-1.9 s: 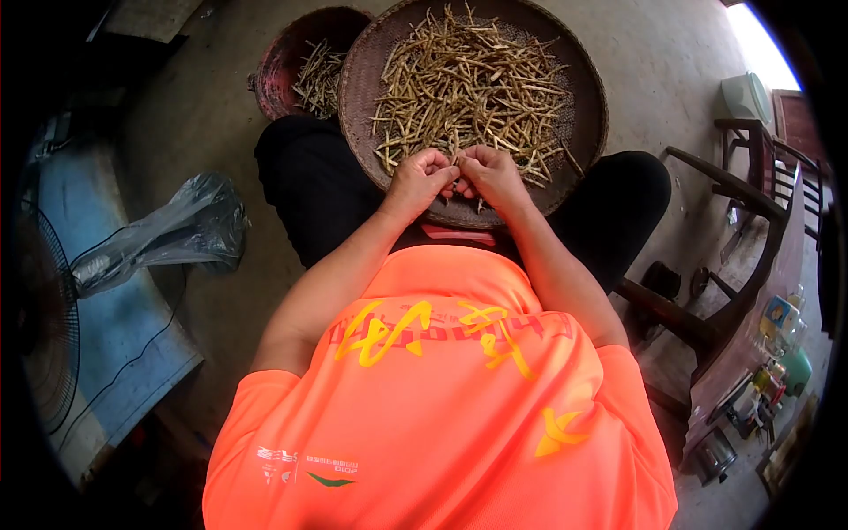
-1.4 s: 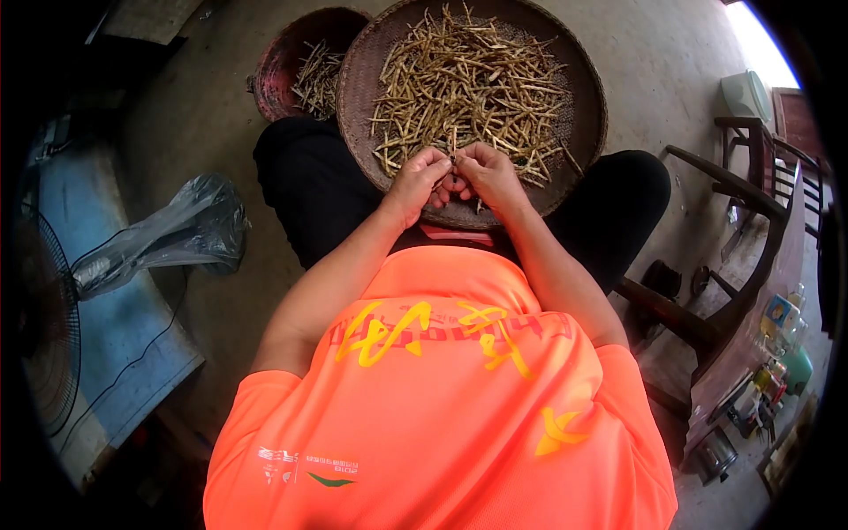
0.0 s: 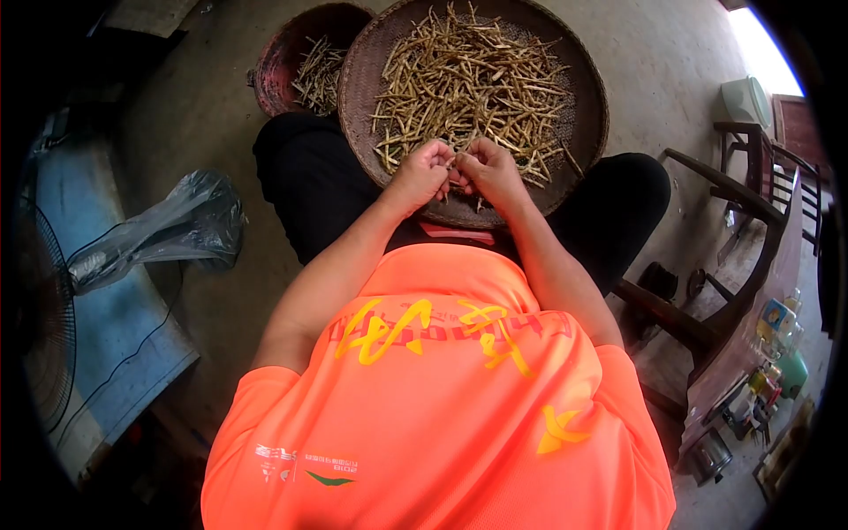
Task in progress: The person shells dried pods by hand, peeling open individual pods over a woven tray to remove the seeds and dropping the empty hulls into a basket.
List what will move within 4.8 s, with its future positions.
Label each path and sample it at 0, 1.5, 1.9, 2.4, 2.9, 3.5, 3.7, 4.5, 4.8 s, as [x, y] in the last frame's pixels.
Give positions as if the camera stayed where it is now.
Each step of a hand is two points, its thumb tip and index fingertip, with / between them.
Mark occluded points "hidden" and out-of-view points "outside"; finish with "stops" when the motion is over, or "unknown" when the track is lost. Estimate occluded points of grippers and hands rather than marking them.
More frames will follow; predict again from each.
left hand: [451, 165]/[455, 161] [440, 164]/[451, 162] [446, 161]/[450, 169] [434, 157]/[442, 160] [459, 156]/[461, 153] [446, 162]/[453, 162] [445, 163]/[454, 162] [455, 161]/[456, 160] [446, 155]/[451, 153]

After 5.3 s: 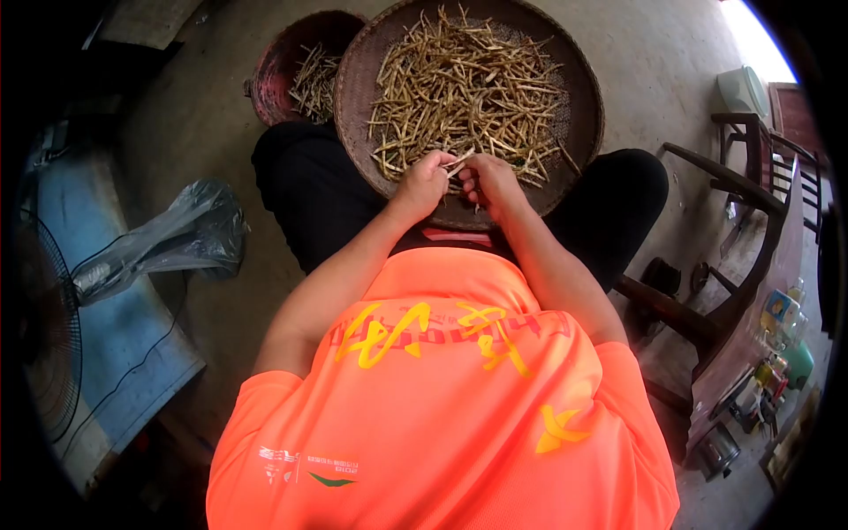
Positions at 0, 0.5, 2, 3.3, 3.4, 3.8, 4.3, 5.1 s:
dried bean pod: [457, 163] [318, 56] hidden hidden hidden hidden hidden hidden
left hand: [443, 169]/[454, 161] [337, 72]/[325, 58] [452, 169]/[449, 171] [452, 158]/[453, 165] [450, 158]/[452, 166] [446, 158]/[451, 167] [444, 169]/[454, 163] [448, 162]/[444, 165]
right hand: [470, 159]/[463, 165] [462, 157]/[458, 165] [459, 160]/[456, 163] [455, 162]/[457, 166] [457, 164]/[459, 168] [457, 163]/[459, 168] [456, 157]/[459, 166] [452, 159]/[456, 171]

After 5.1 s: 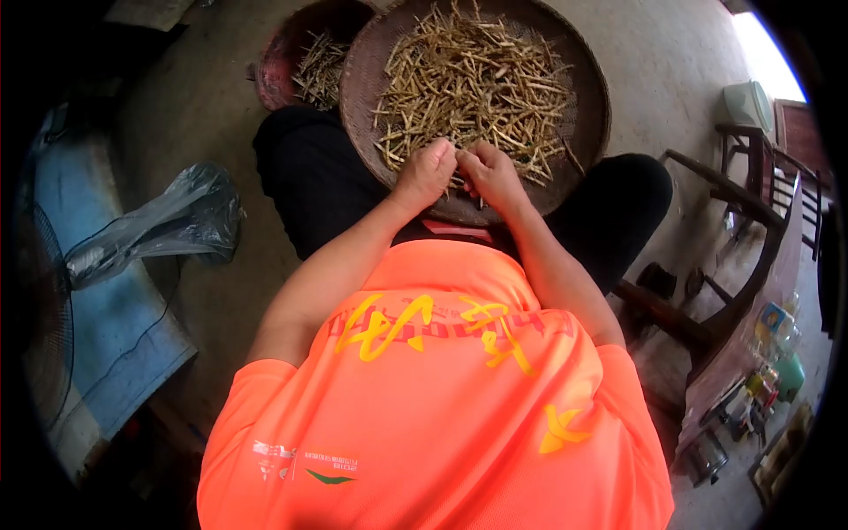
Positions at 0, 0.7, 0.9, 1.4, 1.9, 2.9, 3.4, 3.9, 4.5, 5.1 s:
dried bean pod: [458, 154] [464, 153] [466, 153] [466, 163] [462, 154] [479, 143] [474, 148] [464, 164] [455, 163] [460, 151]
left hand: [455, 157]/[451, 160] [461, 161]/[461, 164] [457, 160]/[463, 159] [464, 180]/[461, 179] [450, 160]/[452, 176] [438, 146]/[447, 137] [448, 141]/[458, 137] [461, 154]/[463, 158] [449, 151]/[452, 156] [455, 148]/[454, 157]
right hand: [460, 154]/[463, 166] [469, 155]/[471, 157] [468, 157]/[469, 158] [472, 152]/[476, 157] [475, 146]/[476, 145] [519, 132]/[519, 135] [496, 136]/[496, 138] [470, 150]/[469, 155] [461, 153]/[461, 158] [475, 145]/[472, 153]

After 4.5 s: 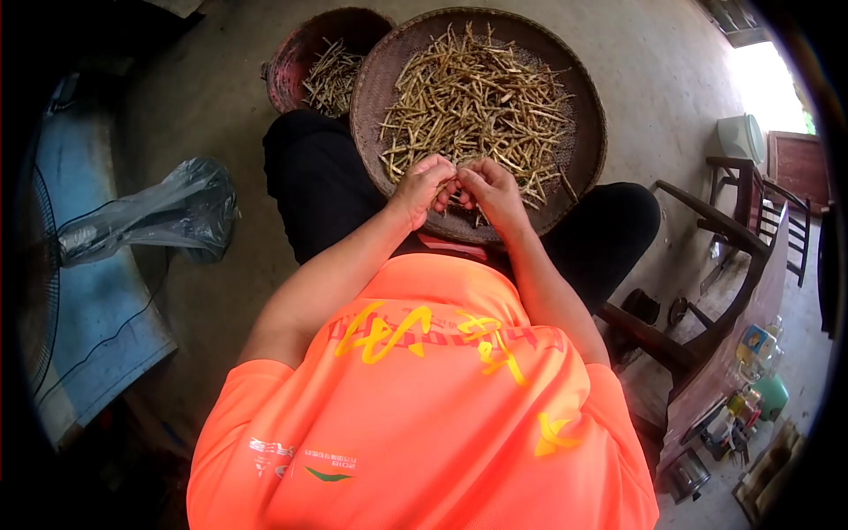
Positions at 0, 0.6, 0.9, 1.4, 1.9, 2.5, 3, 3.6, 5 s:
dried bean pod: [456, 179] [461, 168] [344, 77] hidden hidden hidden hidden hidden hidden
left hand: [451, 167]/[453, 172] [457, 165]/[455, 173] [331, 67]/[356, 68] [316, 28]/[322, 36] [465, 174]/[461, 170] [464, 186]/[464, 182] [466, 189]/[463, 183] [464, 189]/[462, 186] [463, 191]/[458, 189]
right hand: [463, 170]/[461, 175] [476, 163]/[473, 171] [490, 157]/[486, 163] [488, 158]/[485, 166] [473, 168]/[470, 176] [472, 184]/[472, 195] stops

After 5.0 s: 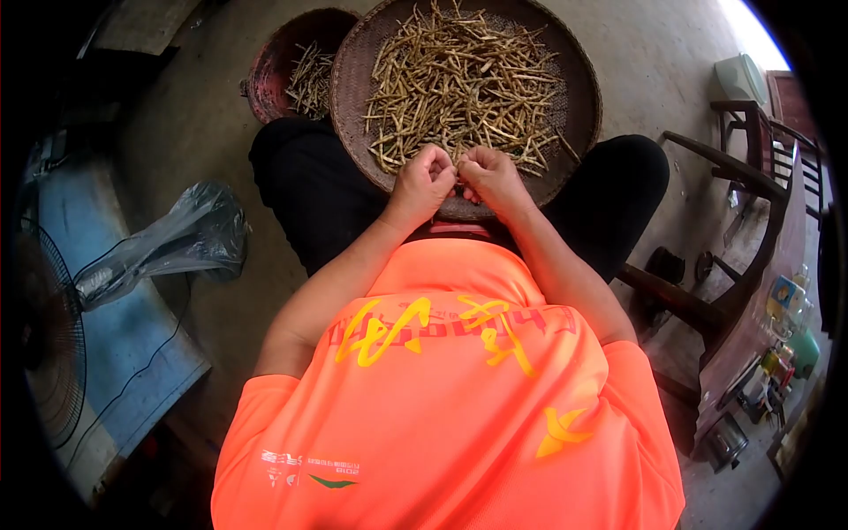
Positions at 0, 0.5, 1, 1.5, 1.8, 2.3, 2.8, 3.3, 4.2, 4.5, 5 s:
dried bean pod: [454, 178] [440, 191] [455, 173] [457, 169] [458, 169] [452, 175] [447, 166] [437, 179] [444, 162] [437, 178] [438, 177]
left hand: [454, 169]/[449, 168] [452, 163]/[452, 168] [456, 165]/[453, 164] [457, 170]/[453, 167] [455, 169]/[452, 168] [449, 167]/[449, 173] [446, 158]/[446, 165] stops

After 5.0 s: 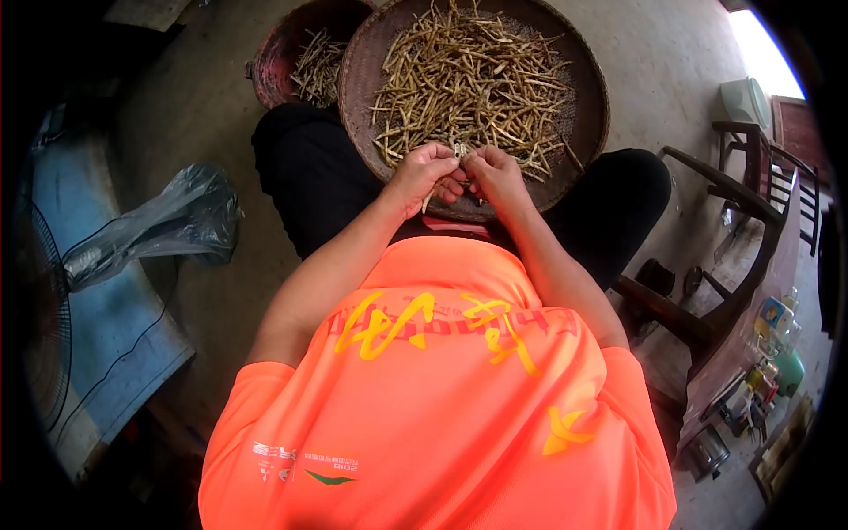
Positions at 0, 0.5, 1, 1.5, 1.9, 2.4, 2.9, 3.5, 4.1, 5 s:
dried bean pod: [444, 175] [441, 177] [448, 169] [453, 166] [443, 173] [437, 181] [442, 171] [413, 132] hidden hidden
left hand: [455, 158]/[457, 160] [452, 156]/[452, 160] [455, 161]/[456, 164] [456, 160]/[459, 164] [450, 154]/[454, 158] [451, 155]/[454, 158] [446, 154]/[448, 152] [412, 116]/[412, 117] [411, 105]/[408, 103] [423, 115]/[412, 115]
right hand: [468, 156]/[469, 167] [466, 161]/[468, 166] [465, 160]/[465, 153] [463, 162]/[465, 159] [474, 154]/[476, 147] [459, 163]/[459, 158] [472, 153]/[467, 161] [467, 150]/[467, 153] stops

